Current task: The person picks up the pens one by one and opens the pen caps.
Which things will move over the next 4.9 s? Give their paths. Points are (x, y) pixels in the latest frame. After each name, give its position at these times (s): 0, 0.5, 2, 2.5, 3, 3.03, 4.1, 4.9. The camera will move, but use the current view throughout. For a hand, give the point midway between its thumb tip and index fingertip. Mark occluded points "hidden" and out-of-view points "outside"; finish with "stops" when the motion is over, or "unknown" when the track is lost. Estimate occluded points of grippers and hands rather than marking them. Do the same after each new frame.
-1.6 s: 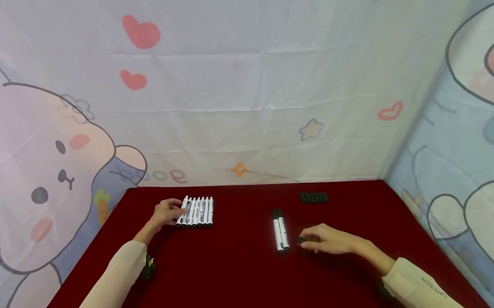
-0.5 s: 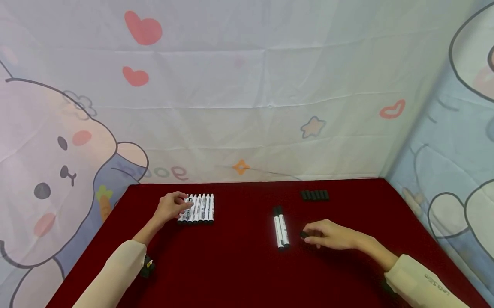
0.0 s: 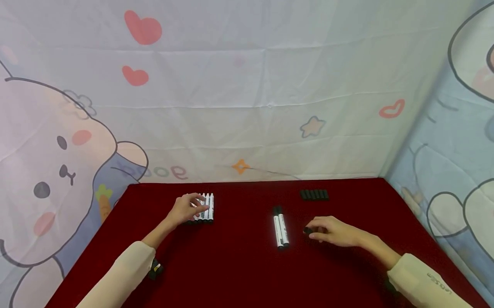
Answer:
black pen cap: (307, 231) (313, 226) (333, 205) (338, 197) (333, 190) (333, 190) (330, 194) (330, 194)
white marker pen: (278, 231) (278, 231) (278, 231) (278, 231) (278, 231) (278, 231) (276, 232) (257, 231)
black pen cap: (276, 210) (276, 210) (276, 210) (276, 210) (276, 210) (276, 210) (274, 211) (267, 217)
left hand: (208, 201) (221, 206) (249, 223) (259, 225) (270, 221) (270, 221) (270, 219) (255, 228)
right hand: (302, 229) (307, 223) (324, 202) (330, 195) (326, 189) (326, 189) (331, 190) (319, 198)

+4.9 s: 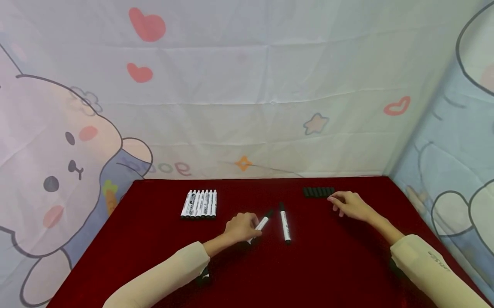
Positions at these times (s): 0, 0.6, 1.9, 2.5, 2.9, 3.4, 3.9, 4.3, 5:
white marker pen: (259, 228) (251, 231) (261, 232) (262, 232) (265, 231) (267, 235) (246, 221) (258, 225) (243, 228)
black pen cap: (269, 214) (269, 217) (281, 234) (280, 234) (280, 235) (280, 236) (320, 213) (305, 225) (299, 235)
left hand: (257, 225) (250, 228) (259, 226) (267, 229) (268, 230) (265, 231) (246, 220) (255, 223) (247, 221)
right hand: (321, 196) (311, 201) (279, 232) (275, 233) (277, 236) (278, 236) (313, 217) (299, 225) (293, 231)

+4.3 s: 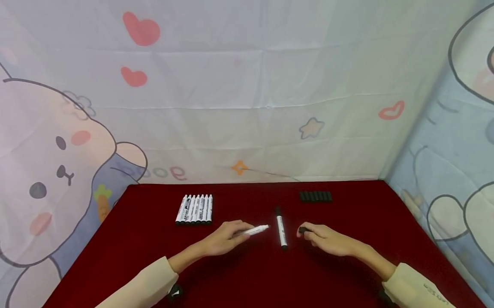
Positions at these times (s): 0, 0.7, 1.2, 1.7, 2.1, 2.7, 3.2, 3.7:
white marker pen: (254, 230) (239, 233) (234, 232) (226, 229) (217, 226) (204, 223) (192, 215) (182, 208)
black pen cap: (302, 230) (296, 240) (295, 244) (295, 245) (295, 246) stops
left hand: (251, 228) (242, 226) (237, 221) (229, 217) (221, 215) (209, 210) (198, 204) (189, 200)
right hand: (295, 229) (289, 236) (289, 241) (291, 241) stops

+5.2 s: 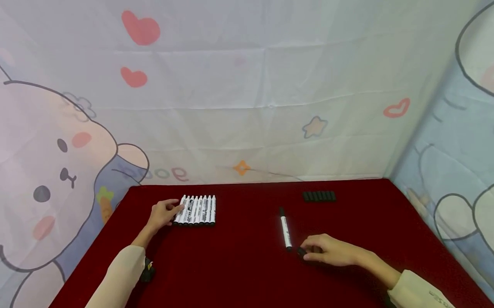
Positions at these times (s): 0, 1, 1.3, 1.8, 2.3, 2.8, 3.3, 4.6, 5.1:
black pen cap: (302, 252) (315, 241) (322, 234) (329, 223) (336, 204) (341, 192) (337, 194) stops
white marker pen: (286, 233) (286, 233) (286, 233) (286, 233) (286, 233) (286, 233) (286, 233) (276, 234) (265, 236)
black pen cap: (282, 211) (282, 211) (282, 211) (282, 211) (282, 211) (282, 211) (282, 211) (287, 219) (284, 228)
left hand: (184, 200) (199, 198) (211, 200) (227, 206) (247, 213) (264, 225) (276, 219) (271, 229) (263, 229)
right hand: (298, 248) (308, 236) (314, 229) (320, 220) (327, 202) (334, 190) (330, 189) (318, 202) (296, 217)

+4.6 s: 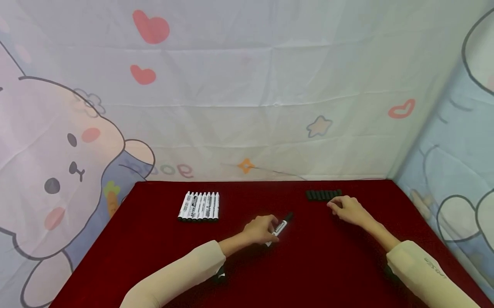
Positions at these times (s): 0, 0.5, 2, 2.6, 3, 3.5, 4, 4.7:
white marker pen: (278, 231) (267, 233) (271, 236) (268, 235) (271, 237) (273, 237) (261, 235) (244, 234)
black pen cap: (289, 217) (286, 225) (286, 235) (283, 236) (284, 239) (287, 237) (295, 236) (306, 235)
right hand: (321, 201) (299, 215) (282, 233) (278, 234) (281, 239) (283, 237) unknown

